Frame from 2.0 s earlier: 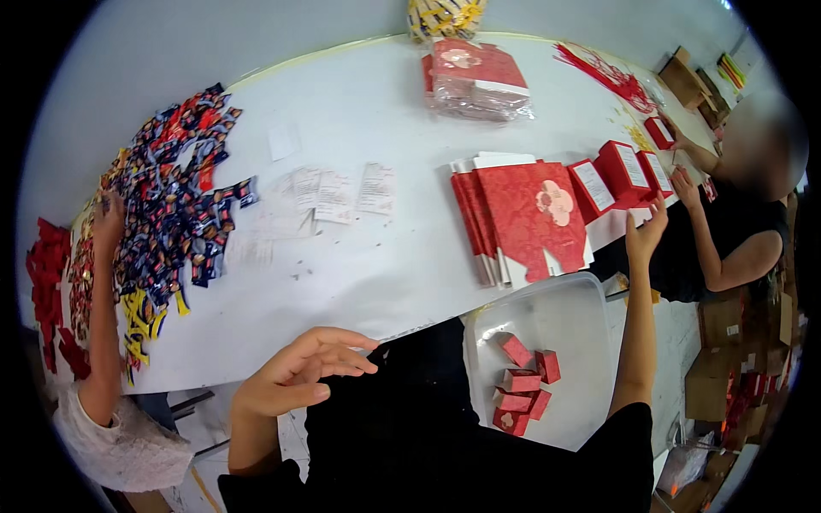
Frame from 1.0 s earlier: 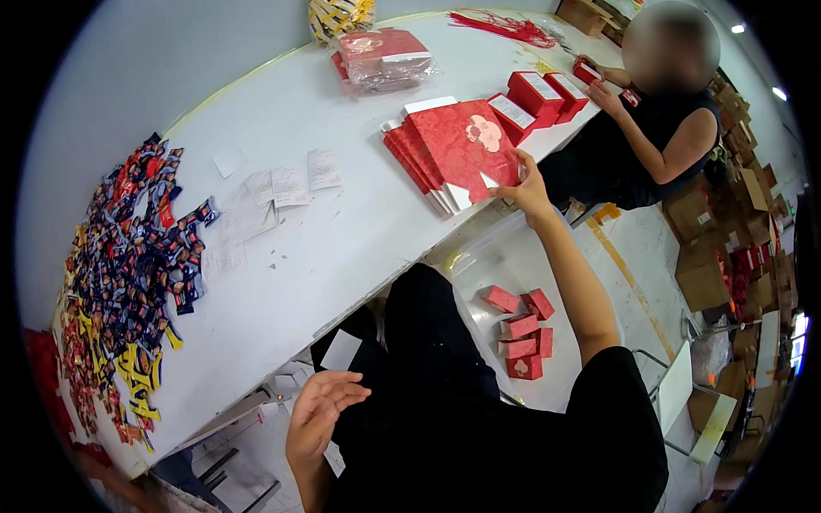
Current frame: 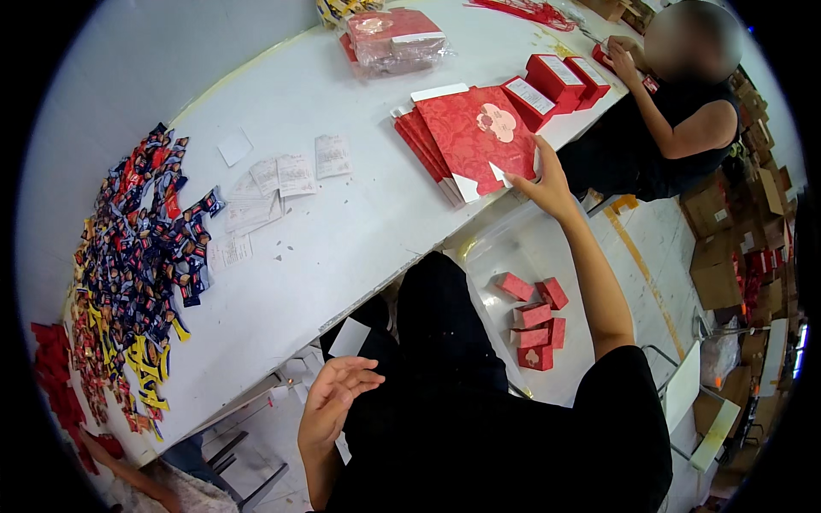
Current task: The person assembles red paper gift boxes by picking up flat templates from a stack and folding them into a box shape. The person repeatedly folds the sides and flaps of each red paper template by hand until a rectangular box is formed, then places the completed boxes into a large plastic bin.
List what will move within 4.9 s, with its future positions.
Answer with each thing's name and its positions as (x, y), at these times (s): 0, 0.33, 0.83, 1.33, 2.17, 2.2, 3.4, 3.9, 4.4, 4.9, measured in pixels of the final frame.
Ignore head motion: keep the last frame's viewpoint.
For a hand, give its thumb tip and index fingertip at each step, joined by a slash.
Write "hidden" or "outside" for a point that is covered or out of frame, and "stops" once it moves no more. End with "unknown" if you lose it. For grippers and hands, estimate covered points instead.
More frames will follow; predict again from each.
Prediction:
red floral paper gift box: (477, 137) (476, 140) (513, 139) (484, 131) (379, 94) (374, 91) (454, 420) (436, 438) (449, 465) (457, 482)
red floral paper gift box: hidden hidden hidden (433, 195) (445, 184) (450, 176) (487, 138) stops
left hand: (351, 392)/(362, 361) (354, 391)/(360, 359) (424, 279)/(398, 232) (458, 149)/(423, 128) (361, 148)/(357, 141) (359, 151)/(354, 142) (475, 395)/(443, 329) (382, 390)/(404, 365) (389, 390)/(370, 344) (432, 477)/(393, 378)
right hand: (511, 176)/(534, 134) (512, 178)/(520, 138) (539, 171)/(541, 134) (495, 175)/(519, 137) (491, 181)/(501, 155) (498, 180)/(504, 155) (506, 335)/(502, 290) (476, 356)/(489, 307) (471, 429)/(462, 419) (480, 424)/(460, 364)

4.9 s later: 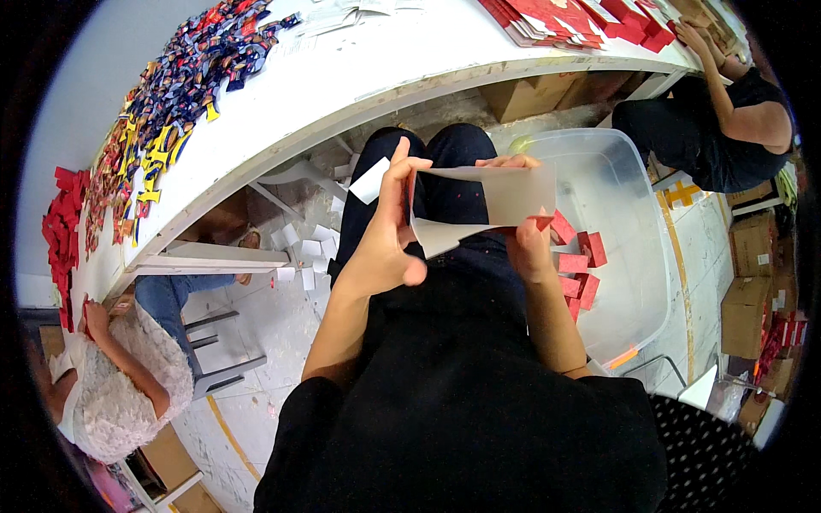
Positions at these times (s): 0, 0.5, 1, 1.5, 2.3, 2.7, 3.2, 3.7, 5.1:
red floral paper gift box: (482, 203) (469, 202) (467, 194) (462, 208) (469, 194) (471, 197) (469, 204) (475, 205) (501, 252)
left hand: (429, 290)/(421, 149) (435, 197)/(426, 173) (431, 190)/(422, 171) (385, 234)/(416, 151) (436, 195)/(439, 166) (437, 196)/(437, 163) (447, 200)/(439, 177) (451, 201)/(446, 178) (500, 239)/(502, 222)
right hand: (518, 226)/(503, 160) (495, 206)/(505, 152) (501, 192)/(542, 133) (510, 221)/(522, 136) (495, 210)/(485, 195) (479, 212)/(493, 183) (482, 209)/(494, 189) (491, 205)/(498, 191) (548, 201)/(523, 190)

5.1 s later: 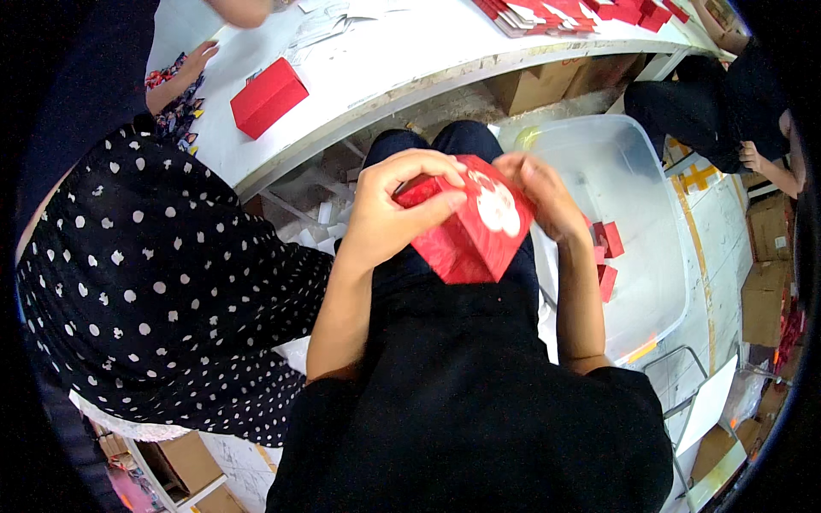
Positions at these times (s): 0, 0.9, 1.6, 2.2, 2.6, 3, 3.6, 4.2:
red floral paper gift box: (467, 218) (476, 224) (466, 216) (479, 243) (483, 226) (495, 221) (545, 249) (539, 234)
left hand: (454, 199)/(455, 182) (431, 171)/(430, 143) (417, 156)/(419, 140) (432, 203)/(422, 212) (425, 199)/(428, 201) (495, 267)/(474, 217) (546, 349)/(532, 284) (537, 330)/(521, 249)
right hand: (516, 168)/(495, 163) (536, 250)/(488, 197) (533, 237)/(473, 188) (556, 249)/(494, 205) (565, 229)/(497, 194) (567, 208)/(522, 172) (582, 209)/(548, 168) (583, 210)/(543, 167)

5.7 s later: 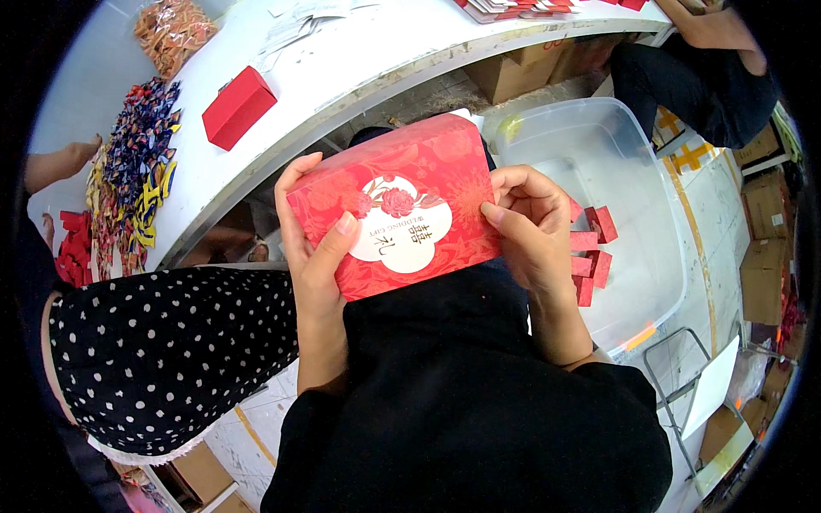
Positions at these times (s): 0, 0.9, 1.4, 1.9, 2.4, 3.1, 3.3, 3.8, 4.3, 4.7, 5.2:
red floral paper gift box: (400, 208) (428, 219) (429, 234) (417, 240) (401, 229) (423, 234) (418, 229) (403, 233) (382, 193) (464, 183) (611, 257)
left hand: (353, 214)/(313, 158) (363, 219)/(326, 163) (323, 242)/(323, 161) (344, 248)/(334, 167) (331, 241)/(318, 165) (356, 248)/(340, 169) (345, 243)/(334, 167) (333, 239)/(331, 166) (342, 202)/(323, 183) (409, 226)/(396, 199) (310, 190)/(306, 174)
right hand: (483, 207)/(483, 185) (532, 184)/(540, 206) (492, 211)/(494, 184) (493, 206)/(495, 205) (503, 192)/(505, 170) (506, 190)/(518, 201) (507, 191)/(523, 211) (480, 200)/(491, 215) (484, 177)/(485, 131) (500, 167)/(519, 130) (581, 194)/(564, 190)

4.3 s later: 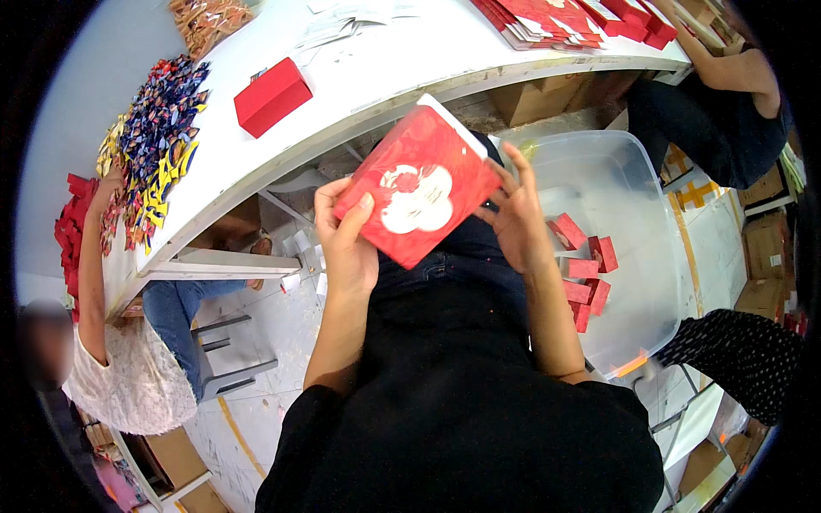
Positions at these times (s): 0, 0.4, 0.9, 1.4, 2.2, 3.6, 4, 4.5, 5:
red floral paper gift box: (418, 183) (475, 192) (603, 270) stops
red floral paper gift box: (546, 17) (546, 17) (546, 17) (546, 17) (550, 9) (500, 134) (410, 107) (516, 203) (489, 198)
left hand: (367, 196)/(350, 177) (425, 228)/(414, 202) (336, 182)/(333, 167) (299, 103)/(275, 51) (416, 243)/(437, 207) (476, 141)/(412, 92) (418, 121)/(329, 89) (511, 236)/(429, 121) (505, 232)/(405, 107)
right hand: (500, 188)/(504, 148) (514, 183)/(534, 152) (586, 219)/(570, 215) (576, 206)/(567, 205) (526, 43)/(567, 20) (438, 258)/(457, 232) (475, 258)/(495, 230) (571, 238)/(549, 169) (534, 264)/(521, 194)

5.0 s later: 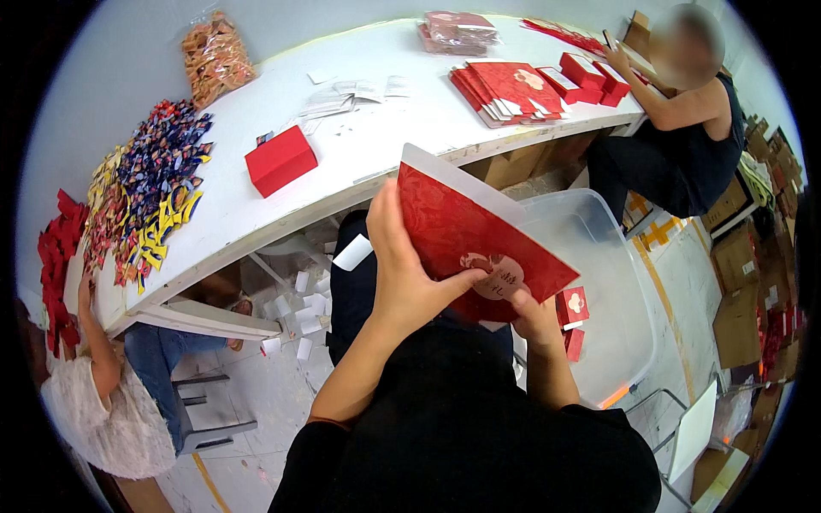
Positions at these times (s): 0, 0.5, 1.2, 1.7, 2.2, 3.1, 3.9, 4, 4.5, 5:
red floral paper gift box: (477, 244) (479, 244) (457, 267) (459, 283) (453, 277) (462, 249) (477, 274) (471, 267) (460, 272) (455, 270)
left hand: (486, 276)/(409, 180) (479, 282)/(471, 187) (468, 240)/(448, 194) (471, 266)/(437, 223) (418, 242)/(426, 194) (423, 267)/(430, 214) (459, 329)/(438, 248) (455, 311)/(432, 249) (437, 271)/(428, 239) (433, 268)/(428, 234)
right hand: (513, 295)/(496, 245) (491, 301)/(496, 252) (492, 284)/(494, 242) (485, 266)/(496, 226) (487, 255)/(549, 204) (482, 305)/(491, 266) (554, 235)/(518, 222) (550, 247)/(514, 219) (486, 262)/(498, 216) (493, 273)/(506, 209)

